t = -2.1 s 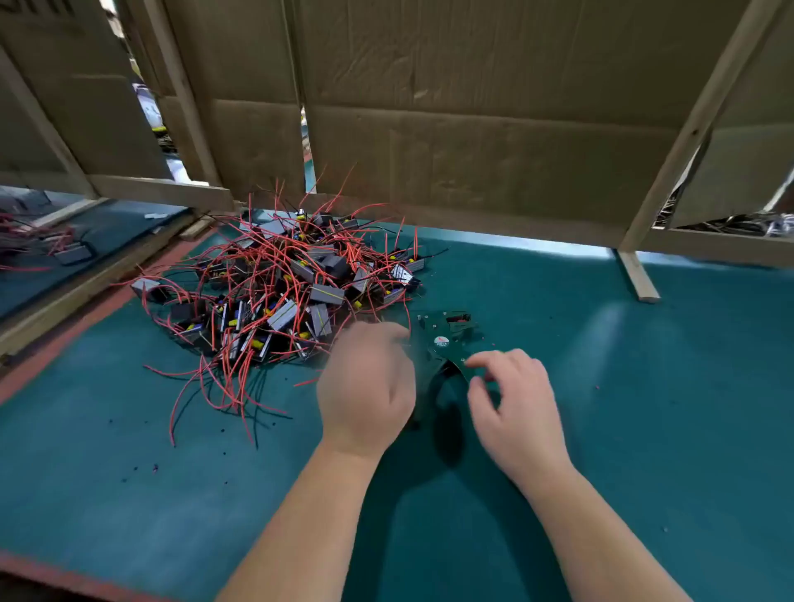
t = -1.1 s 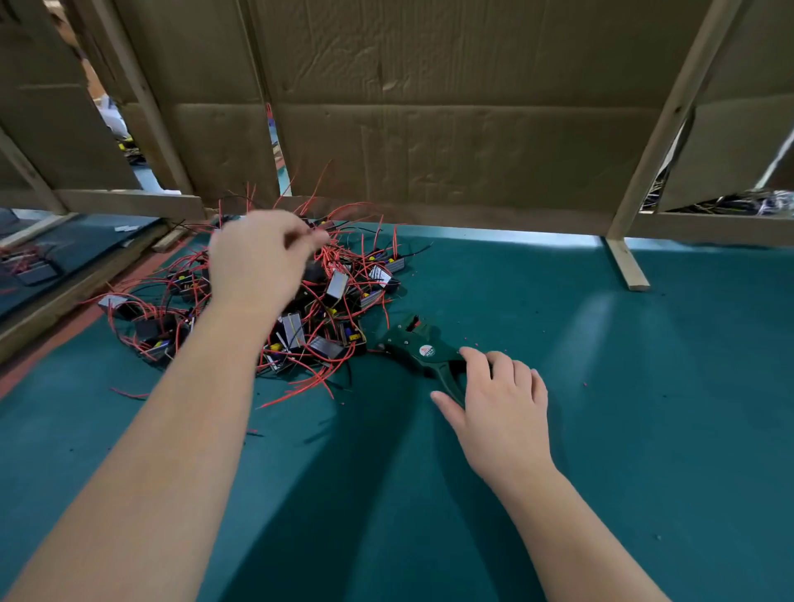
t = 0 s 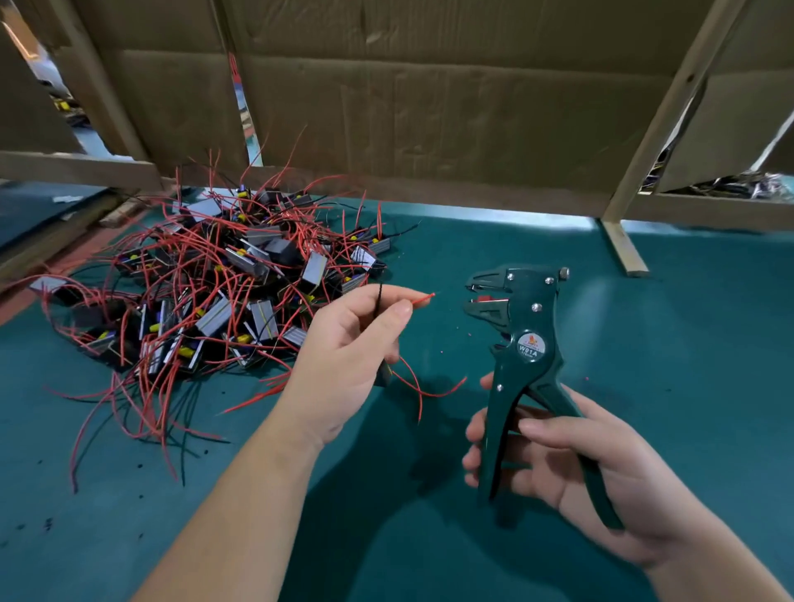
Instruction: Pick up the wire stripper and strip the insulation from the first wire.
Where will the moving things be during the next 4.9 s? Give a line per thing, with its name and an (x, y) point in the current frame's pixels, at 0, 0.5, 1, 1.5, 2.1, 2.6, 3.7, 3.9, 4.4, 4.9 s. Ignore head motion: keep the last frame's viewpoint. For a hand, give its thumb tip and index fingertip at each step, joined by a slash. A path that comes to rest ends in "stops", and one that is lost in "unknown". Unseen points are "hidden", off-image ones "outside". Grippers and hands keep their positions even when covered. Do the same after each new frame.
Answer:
green wire stripper: (528, 362) (504, 387) (500, 391) (504, 381) (506, 378) (493, 391) (504, 385) (533, 364) (462, 415) (618, 332)
left hand: (406, 306)/(431, 305) (418, 310)/(428, 312) (420, 316)/(424, 321) (399, 314)/(415, 314) (408, 317)/(408, 330) (412, 318)/(418, 322) (406, 326)/(423, 305) (410, 329)/(424, 303) (426, 317)/(435, 303) (343, 345)/(336, 324)
right hand: (516, 445)/(477, 397) (494, 437)/(448, 417) (493, 442)/(452, 428) (495, 392)/(477, 427) (518, 430)/(445, 414) (497, 452)/(444, 437) (483, 411)/(475, 441) (534, 383)/(482, 382) (458, 493)/(425, 426) (574, 368)/(582, 353)

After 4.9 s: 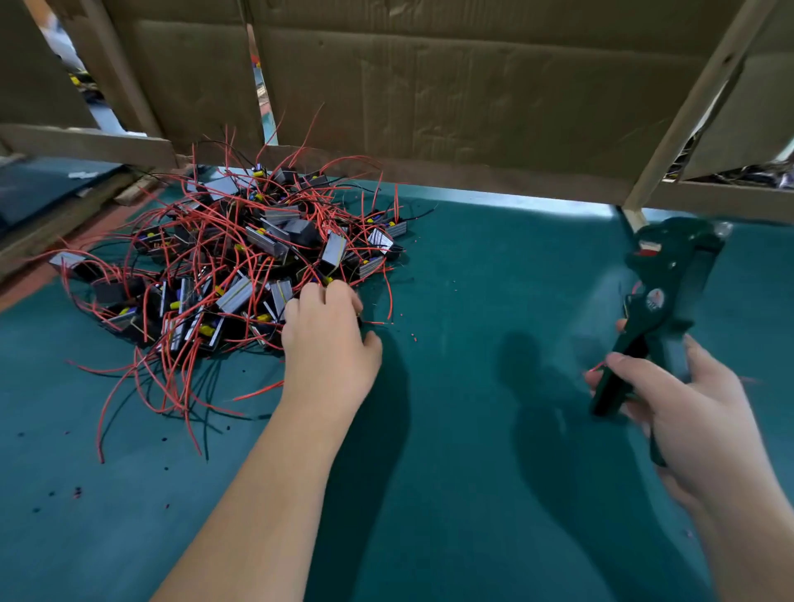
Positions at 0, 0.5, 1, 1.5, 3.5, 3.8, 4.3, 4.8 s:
green wire stripper: (651, 318) (622, 322) (601, 323) (557, 337) hidden (533, 380) (532, 368) (527, 368)
black module with red and black wires: hidden (392, 298) (501, 386) (474, 405) hidden hidden hidden (395, 386)
left hand: (362, 327)/(356, 305) (378, 298)/(388, 288) (479, 387)/(490, 387) (499, 372)/(471, 354) unknown
right hand: (599, 355)/(609, 339) (588, 367)/(567, 339) (603, 386)/(509, 337) (563, 404)/(474, 358) unknown

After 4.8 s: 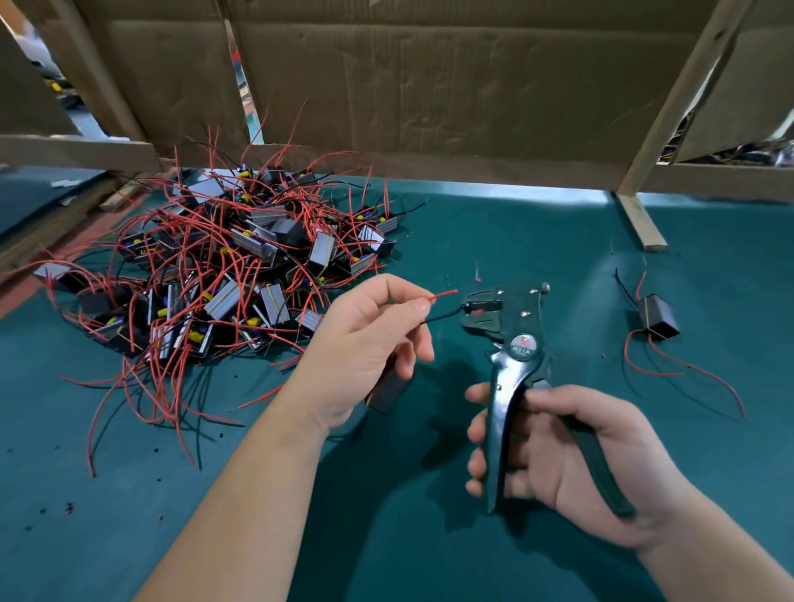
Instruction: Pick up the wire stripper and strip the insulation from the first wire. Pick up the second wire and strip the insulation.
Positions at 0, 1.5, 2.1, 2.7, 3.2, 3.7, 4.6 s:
green wire stripper: (521, 364) (528, 372) (570, 339) (631, 318) (610, 320) (601, 322) (593, 323)
black module with red and black wires: (387, 387) hidden (426, 370) hidden hidden hidden (628, 333)
black module with red and black wires: (310, 320) (310, 320) (310, 320) hidden hidden (360, 251) (441, 340)
left hand: (426, 304)/(427, 312) (432, 316)/(438, 325) (406, 300)/(418, 278) (329, 326)/(335, 281) (308, 346)/(320, 296) (374, 257)/(366, 244) (451, 363)/(491, 327)
right hand: (535, 419)/(456, 406) (527, 437)/(474, 433) (578, 392)/(491, 362) (580, 362)/(584, 347) (565, 365)/(569, 332) (580, 372)/(542, 338) (583, 381)/(502, 335)

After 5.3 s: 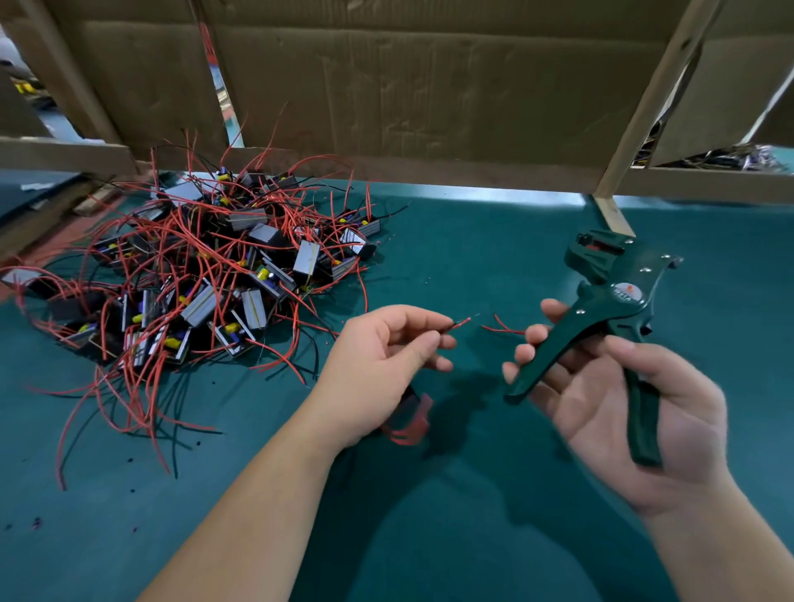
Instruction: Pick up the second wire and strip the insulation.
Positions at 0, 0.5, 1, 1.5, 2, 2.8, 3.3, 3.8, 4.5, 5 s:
green wire stripper: (617, 310) (575, 318) (580, 317) (503, 361) (506, 373) (503, 370) (525, 352) (501, 373) stops
black module with red and black wires: (403, 410) (397, 405) (389, 401) hidden hidden hidden hidden hidden hidden hidden
left hand: (435, 339)/(452, 327) (463, 348)/(461, 346) (424, 302)/(426, 301) (405, 302)/(407, 270) (416, 310)/(386, 284) (409, 316)/(404, 293) (420, 309)/(426, 300) (421, 306)/(424, 310) (422, 303)/(422, 312) (418, 306)/(420, 317)
right hand: (622, 350)/(540, 303) (588, 374)/(492, 330) (584, 369)/(493, 331) (510, 419)/(433, 396) (505, 442)/(445, 413) (503, 425)/(464, 430) (540, 389)/(464, 378) (502, 437)/(447, 426) (502, 441)/(450, 428) (506, 438)/(464, 433)

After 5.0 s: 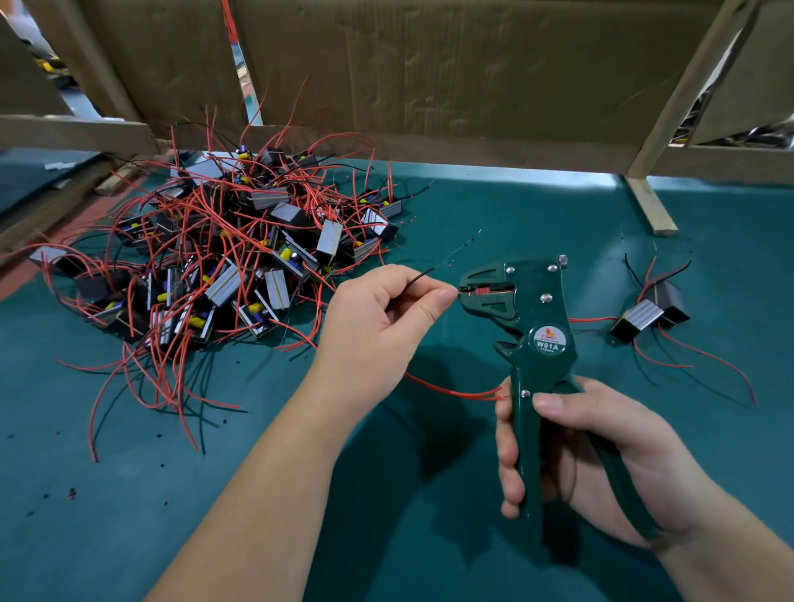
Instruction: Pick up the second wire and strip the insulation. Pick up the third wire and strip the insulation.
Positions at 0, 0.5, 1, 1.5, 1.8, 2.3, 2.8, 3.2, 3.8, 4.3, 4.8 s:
green wire stripper: (545, 359) (594, 319) (557, 328) (661, 293) (688, 290) (730, 296) (581, 330) (537, 349) (603, 315) (615, 314) (548, 341)
black module with red and black wires: hidden (449, 362) (484, 379) hidden hidden hidden (624, 331) stops
black module with red and black wires: (295, 256) (295, 256) (295, 256) (307, 273) (325, 274) (373, 258) (409, 277) (426, 301) (412, 323) (398, 346) (412, 361)
left hand: (448, 288)/(451, 299) (422, 280)/(453, 274) (427, 269)/(443, 244) (326, 270)/(311, 262) (327, 277)/(308, 254) (344, 232)/(346, 200) (372, 258)/(373, 245) (394, 284)/(358, 241) (516, 354)/(511, 297) (420, 264)/(423, 270) (427, 269)/(425, 256)
right hand: (550, 424)/(499, 418) (602, 362)/(519, 334) (562, 421)/(495, 367) (618, 335)/(600, 303) (623, 341)/(621, 292) (650, 342)/(645, 280) (542, 402)/(489, 328) (539, 413)/(441, 374) (605, 333)/(499, 321) (631, 377)/(533, 325) (553, 408)/(461, 366)

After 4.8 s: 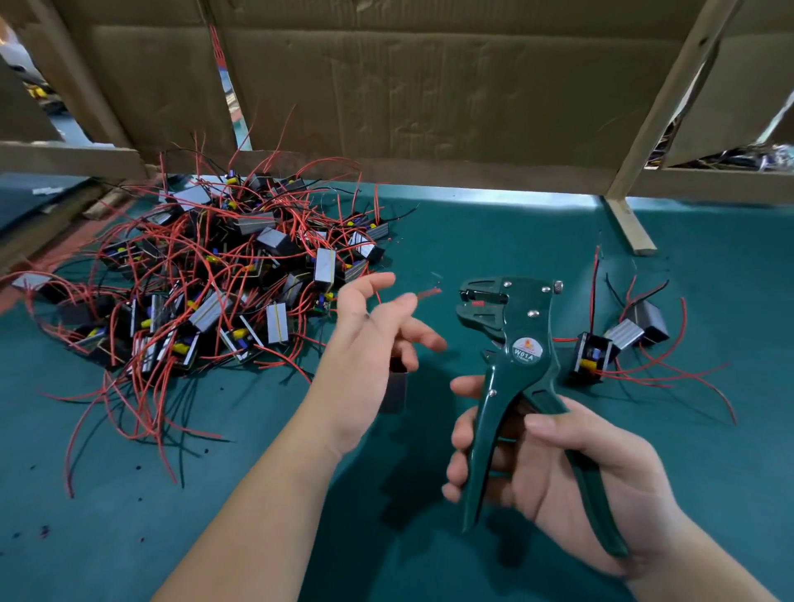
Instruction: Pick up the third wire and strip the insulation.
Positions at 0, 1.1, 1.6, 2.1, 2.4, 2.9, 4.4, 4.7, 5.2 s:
green wire stripper: (524, 369) (526, 380) (528, 380) (531, 379) (531, 380) (575, 352) (554, 354) (574, 345) (523, 383)
left hand: (407, 295)/(406, 282) (436, 305)/(438, 309) (435, 306)/(435, 312) (428, 303)/(432, 313) (432, 307)/(433, 312) (395, 286)/(416, 339) (482, 350)/(484, 359) (431, 321)/(434, 335) (422, 299)/(429, 309)
right hand: (526, 438)/(442, 392) (514, 445)/(459, 428) (519, 441)/(462, 428) (527, 443)/(464, 426) (524, 443)/(474, 435) (583, 389)/(507, 369) (545, 420)/(466, 345) (582, 416)/(486, 355) (519, 449)/(444, 415)

